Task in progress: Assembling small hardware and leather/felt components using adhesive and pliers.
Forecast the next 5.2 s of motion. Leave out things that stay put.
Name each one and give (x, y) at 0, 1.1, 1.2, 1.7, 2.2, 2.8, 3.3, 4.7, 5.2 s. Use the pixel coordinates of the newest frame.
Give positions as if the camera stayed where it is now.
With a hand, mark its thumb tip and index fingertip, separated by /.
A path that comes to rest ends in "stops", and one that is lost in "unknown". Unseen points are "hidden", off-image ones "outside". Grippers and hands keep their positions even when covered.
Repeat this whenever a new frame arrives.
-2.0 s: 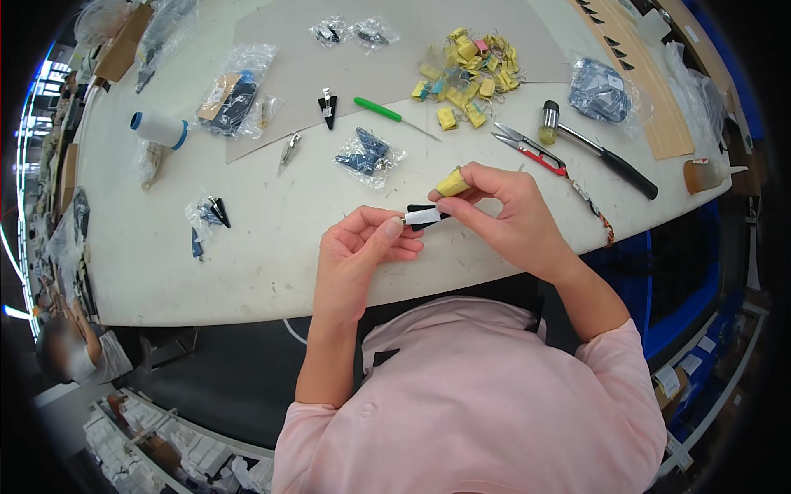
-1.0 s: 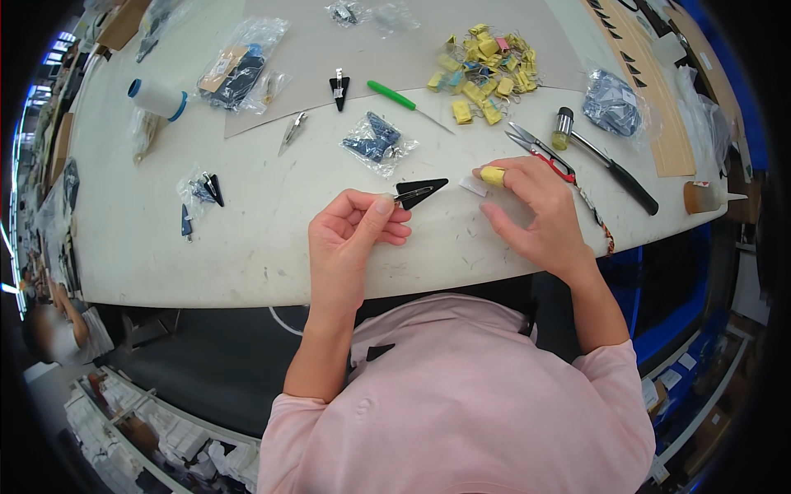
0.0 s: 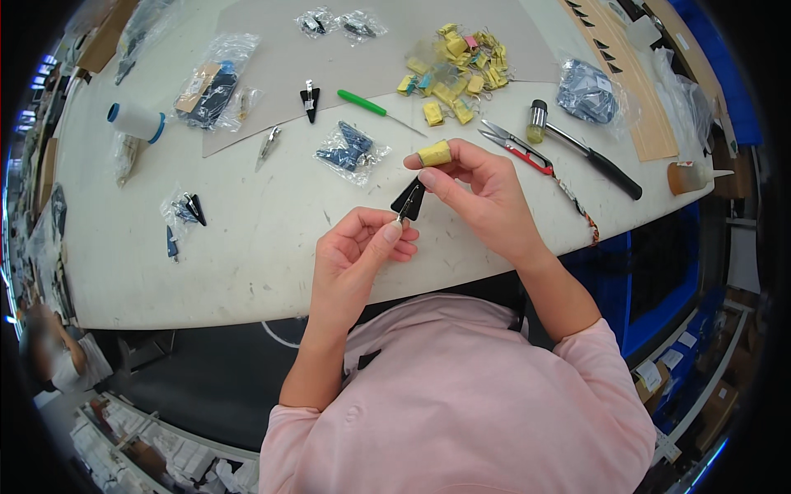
black triangular hair clip: (409, 200) (410, 200) (411, 199) (379, 209) (336, 214) (334, 215) (345, 221) (335, 226) (335, 226)
clear pump bottle with metal flip lid: hidden hidden hidden (652, 32) (652, 32) (647, 12) (556, 56) (541, 53) (541, 53)
white wiping cloth: (680, 105) (680, 105) (680, 105) (680, 105) hidden hidden hidden (670, 92) (686, 51)
right hand: (427, 177)/(420, 169) (425, 180)/(414, 165) (425, 180)/(414, 165) (462, 181)/(470, 177) (647, 50)/(667, 55) (639, 1)/(660, 7) (538, 60)/(554, 38) (654, 96)/(655, 98) unknown

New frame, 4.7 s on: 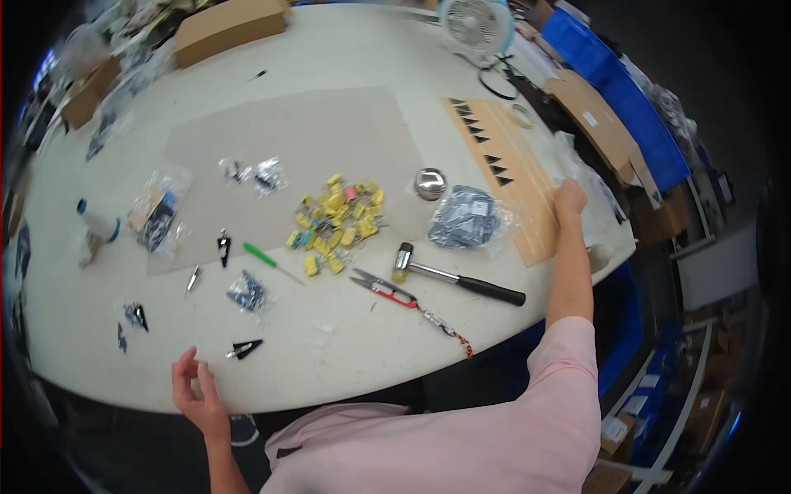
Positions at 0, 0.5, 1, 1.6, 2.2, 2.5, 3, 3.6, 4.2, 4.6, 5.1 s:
clear pump bottle with metal flip lid: (419, 193) (419, 193) (431, 192) (429, 192) (430, 191) (436, 188) (436, 184) (434, 188) (436, 189) (439, 187) (432, 195)
white wiping cloth: (581, 179) (593, 134) (514, 232) (479, 226) (502, 232) (507, 219) (499, 222) (457, 257) (459, 256) (458, 251) (498, 252)
left hand: (200, 368)/(191, 351) (339, 184)/(324, 159) (444, 218)/(435, 172) (445, 212)/(423, 172) (447, 211)/(425, 167) (451, 209)/(430, 167) (453, 211)/(432, 163) (445, 214)/(421, 175) (450, 210)/(423, 172) (454, 213)/(421, 173) (446, 209)/(413, 168)
right hand: (565, 188)/(566, 189) (639, 133)/(630, 128) (489, 202)/(485, 195) (441, 190)/(449, 167) (446, 180)/(455, 167) (455, 179)/(461, 167) (465, 168)/(470, 159) (442, 189)/(447, 175) (443, 188)/(448, 174) (444, 187)/(449, 175) (526, 191)/(505, 173)

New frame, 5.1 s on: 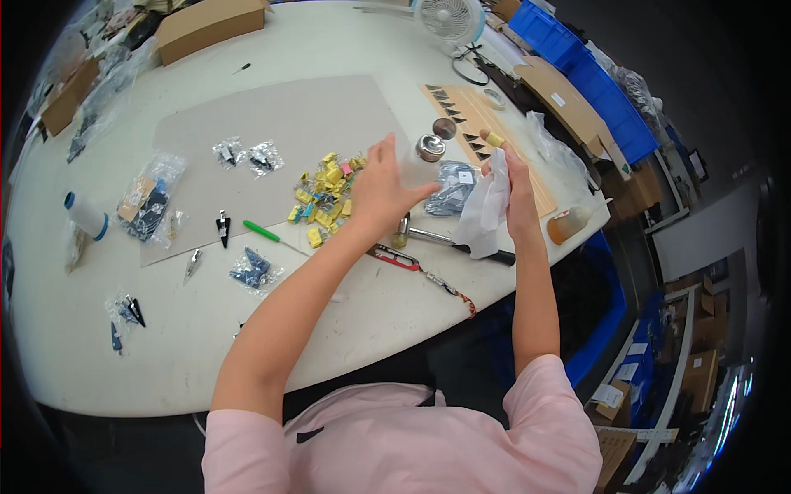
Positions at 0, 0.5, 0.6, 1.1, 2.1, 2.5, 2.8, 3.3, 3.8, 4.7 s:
black triangular hair clip: (240, 329) (240, 329) (240, 329) (240, 329) (240, 329) (237, 324) (265, 312) (292, 317) (280, 305) (306, 301)
white wiping cloth: (484, 207) (448, 269) (446, 286) (495, 162) (480, 147) (488, 164) (340, 310) (350, 306) (364, 290) (360, 297)
left hand: (431, 177)/(398, 143) (424, 249)/(433, 233) (409, 271)/(432, 254) (238, 313)/(239, 298) (234, 339)/(231, 322) (238, 341)/(234, 330) (266, 334)/(258, 323) (294, 339)/(284, 328) (280, 327)/(273, 323) (308, 329)/(314, 325)
right hand: (503, 153)/(481, 141) (443, 248)/(436, 184) (437, 261)/(421, 201) (474, 150)/(473, 139) (460, 138)/(457, 129) (463, 143)/(457, 133) (307, 294)/(312, 295) (308, 290)/(316, 290) (321, 273)/(322, 274) (314, 285)/(320, 286)

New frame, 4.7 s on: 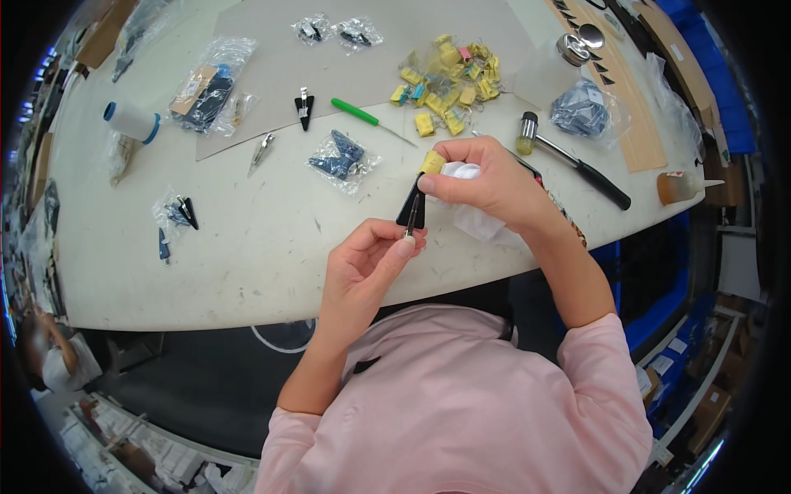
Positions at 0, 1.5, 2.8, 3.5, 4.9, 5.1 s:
black triangular hair clip: (413, 206) (383, 188) (372, 202) (370, 203) (389, 186) (391, 187)
white wiping cloth: (476, 210) (476, 207) (458, 196) (459, 196) (454, 202) (456, 203)
left hand: (404, 240)/(411, 236) (383, 220)/(383, 220) (379, 217)/(378, 218) (373, 212)/(376, 215) (385, 216)/(391, 208) (393, 221)/(393, 206)
right hand: (421, 186)/(426, 188) (398, 204)/(409, 187) (392, 199)/(400, 181) (388, 203)/(396, 187) (398, 174)/(399, 179) (400, 175)/(402, 178)

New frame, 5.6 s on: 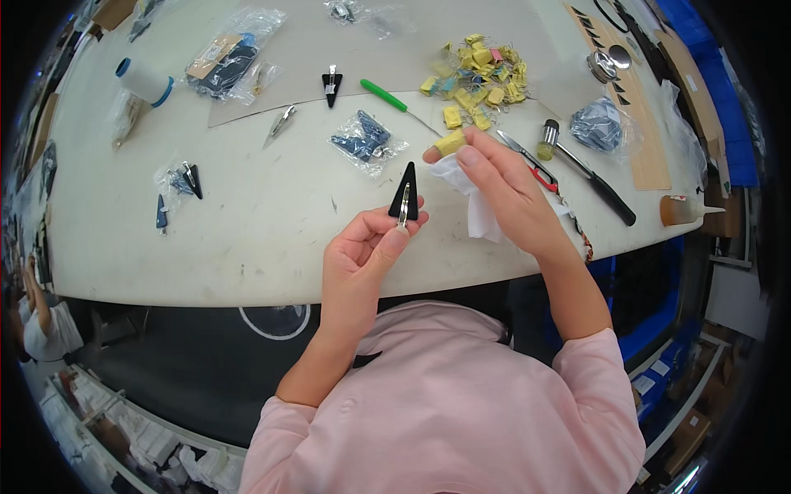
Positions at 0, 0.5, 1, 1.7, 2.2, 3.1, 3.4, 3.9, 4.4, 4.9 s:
black triangular hair clip: (405, 198) (378, 282) (373, 273) (373, 275) (371, 280) (372, 282) (370, 281) (372, 268) stops
white wiping cloth: (476, 198) (461, 260) (478, 245) (483, 249) (484, 246) (481, 246) (484, 247) (444, 276) (457, 272) (486, 246)
left hand: (403, 230)/(409, 229) (380, 308)/(387, 303) (379, 301)/(385, 291) (379, 298)/(386, 290) (378, 299)/(385, 291) (378, 298)/(385, 291) (378, 297)/(384, 289) (371, 301)/(378, 291) stops
right hand: (446, 169)/(438, 175) (404, 282)/(401, 267) (394, 288)/(395, 278) (388, 283)/(391, 274) (394, 292)/(393, 279) (385, 285)/(386, 279) (384, 284)/(387, 281) (410, 242)/(404, 240) (390, 287)/(387, 272) (385, 256)/(387, 246)

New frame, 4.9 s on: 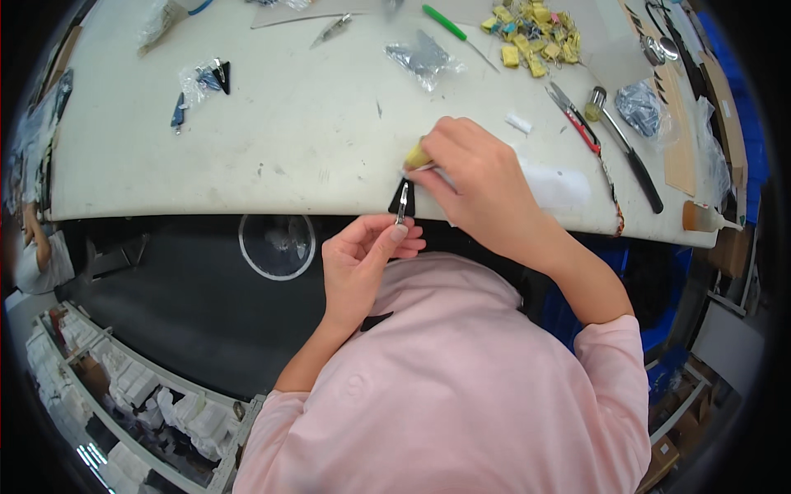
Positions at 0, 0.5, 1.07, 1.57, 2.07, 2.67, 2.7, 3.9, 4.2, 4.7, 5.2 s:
black triangular hair clip: (403, 198) (454, 138) (442, 121) (443, 121) (446, 128) (440, 164) (442, 166) (411, 198) (408, 208) (407, 194) (435, 158)
white wiping cloth: (534, 185) (534, 171) (508, 171) (509, 172) (508, 172) (511, 190) (511, 192) (527, 193) (526, 185) (538, 176) (521, 185)
left hand: (397, 225)/(405, 221) (425, 162)/(433, 154) (403, 118)/(420, 119) (406, 120)/(423, 124) (415, 125)/(426, 128) (427, 154)/(446, 146) (418, 160)/(438, 151) (403, 235)/(404, 229) (402, 234)/(405, 229) (400, 226)/(401, 223) (406, 177)/(406, 169)
right hand: (425, 179)/(431, 167) (482, 129)/(479, 138) (470, 124)/(462, 138) (471, 121)/(461, 138) (477, 116)/(469, 137) (469, 142)/(480, 160) (469, 145)/(481, 162) (428, 217)/(427, 202) (425, 202)/(428, 189) (436, 160)/(442, 146) (463, 139)/(463, 146)

